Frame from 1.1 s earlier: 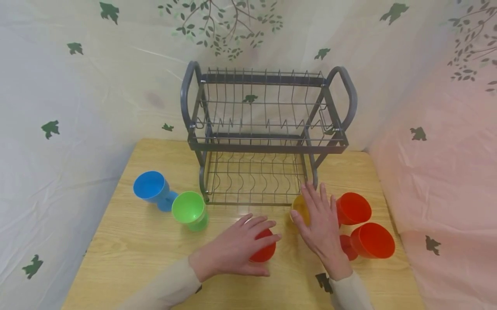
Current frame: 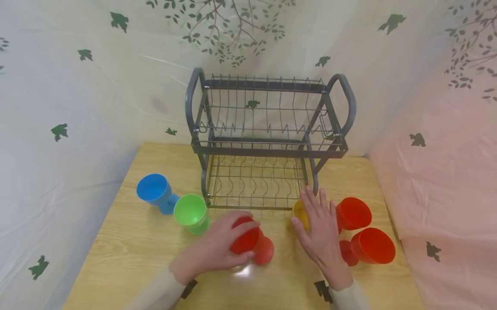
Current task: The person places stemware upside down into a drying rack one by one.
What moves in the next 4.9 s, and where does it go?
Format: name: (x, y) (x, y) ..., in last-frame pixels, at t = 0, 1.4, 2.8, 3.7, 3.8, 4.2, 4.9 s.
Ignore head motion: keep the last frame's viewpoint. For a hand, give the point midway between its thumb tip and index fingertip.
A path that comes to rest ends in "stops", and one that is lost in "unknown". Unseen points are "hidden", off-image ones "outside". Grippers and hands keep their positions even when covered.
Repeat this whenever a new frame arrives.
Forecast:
red plastic wine glass: (250, 239) (236, 211) (253, 204) (266, 198) (269, 196) (285, 191) (311, 179)
left hand: (257, 240) (212, 201) (226, 196) (235, 191) (235, 190) (222, 181) (208, 161)
right hand: (297, 204) (296, 202) (274, 202) (278, 196) (282, 195) (298, 191) (323, 177)

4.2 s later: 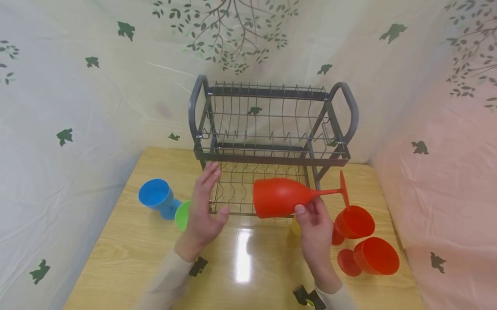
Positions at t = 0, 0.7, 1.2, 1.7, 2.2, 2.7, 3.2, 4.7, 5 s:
red plastic wine glass: (287, 197) (313, 185) (336, 164) (353, 136) (352, 113) (351, 98) (344, 94) (324, 104) (323, 105)
left hand: (225, 187) (211, 166) stops
right hand: (300, 198) (325, 184) (349, 163) (367, 134) (361, 109) (357, 91) (350, 87) (328, 97) (327, 97)

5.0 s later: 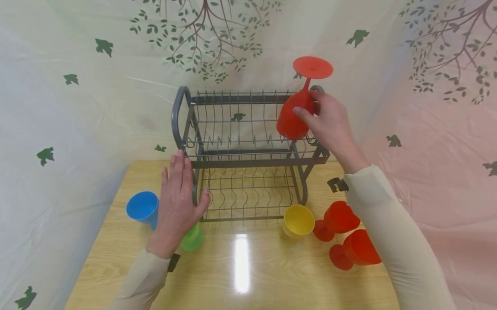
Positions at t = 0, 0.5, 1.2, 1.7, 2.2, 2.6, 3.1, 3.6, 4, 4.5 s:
right hand: (302, 100) (300, 103) (299, 103) (310, 101) (329, 133) (327, 167) (318, 196) (311, 213) (306, 219) (304, 224)

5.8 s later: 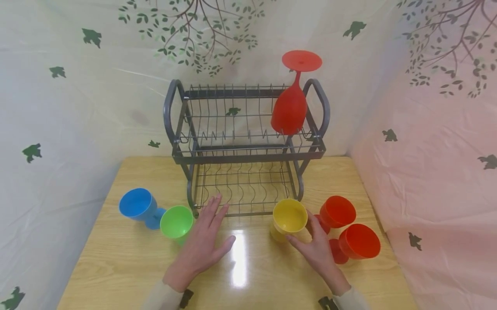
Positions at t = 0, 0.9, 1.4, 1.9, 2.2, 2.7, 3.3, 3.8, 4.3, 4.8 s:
yellow plastic wine glass: (288, 220) (275, 214) (256, 220) (248, 222) (249, 221) (250, 221) (251, 220) (248, 216) (246, 213) (243, 210)
left hand: (232, 220) (231, 215) (229, 211) (231, 215) (234, 217) (236, 220) (237, 220) (231, 219) (226, 216) (221, 215)
right hand: (294, 221) (280, 216) (261, 223) (250, 224) (247, 225) (246, 225) (245, 224) (254, 221) (271, 212) (284, 204)

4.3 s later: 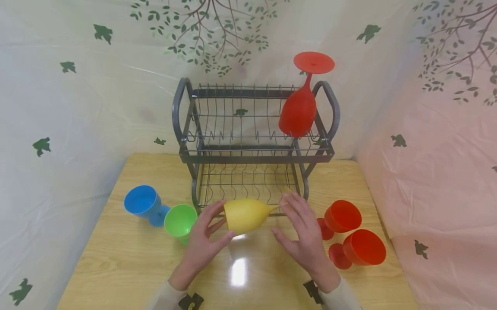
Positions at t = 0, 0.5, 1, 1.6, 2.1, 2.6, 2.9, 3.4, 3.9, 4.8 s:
yellow plastic wine glass: (252, 214) (249, 212) (247, 210) (249, 208) (253, 208) (256, 210) (258, 210) (258, 210) (262, 210) (280, 198)
left hand: (231, 217) (226, 215) (223, 213) (225, 211) (229, 212) (232, 212) (232, 212) (232, 211) (234, 211) (202, 189)
right hand: (277, 215) (291, 207) (298, 200) (296, 204) (281, 209) (273, 210) (271, 209) (269, 209) (274, 208) (292, 197)

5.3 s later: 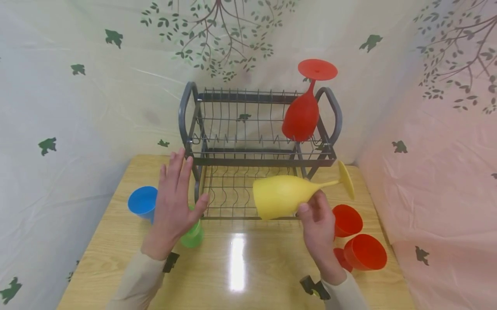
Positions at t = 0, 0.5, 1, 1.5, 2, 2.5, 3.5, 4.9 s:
yellow plastic wine glass: (289, 195) (294, 183) (297, 164) (298, 139) (291, 114) (283, 102) (265, 103) (261, 110)
right hand: (302, 193) (308, 179) (309, 161) (311, 138) (302, 109) (291, 97) (268, 97) (264, 102)

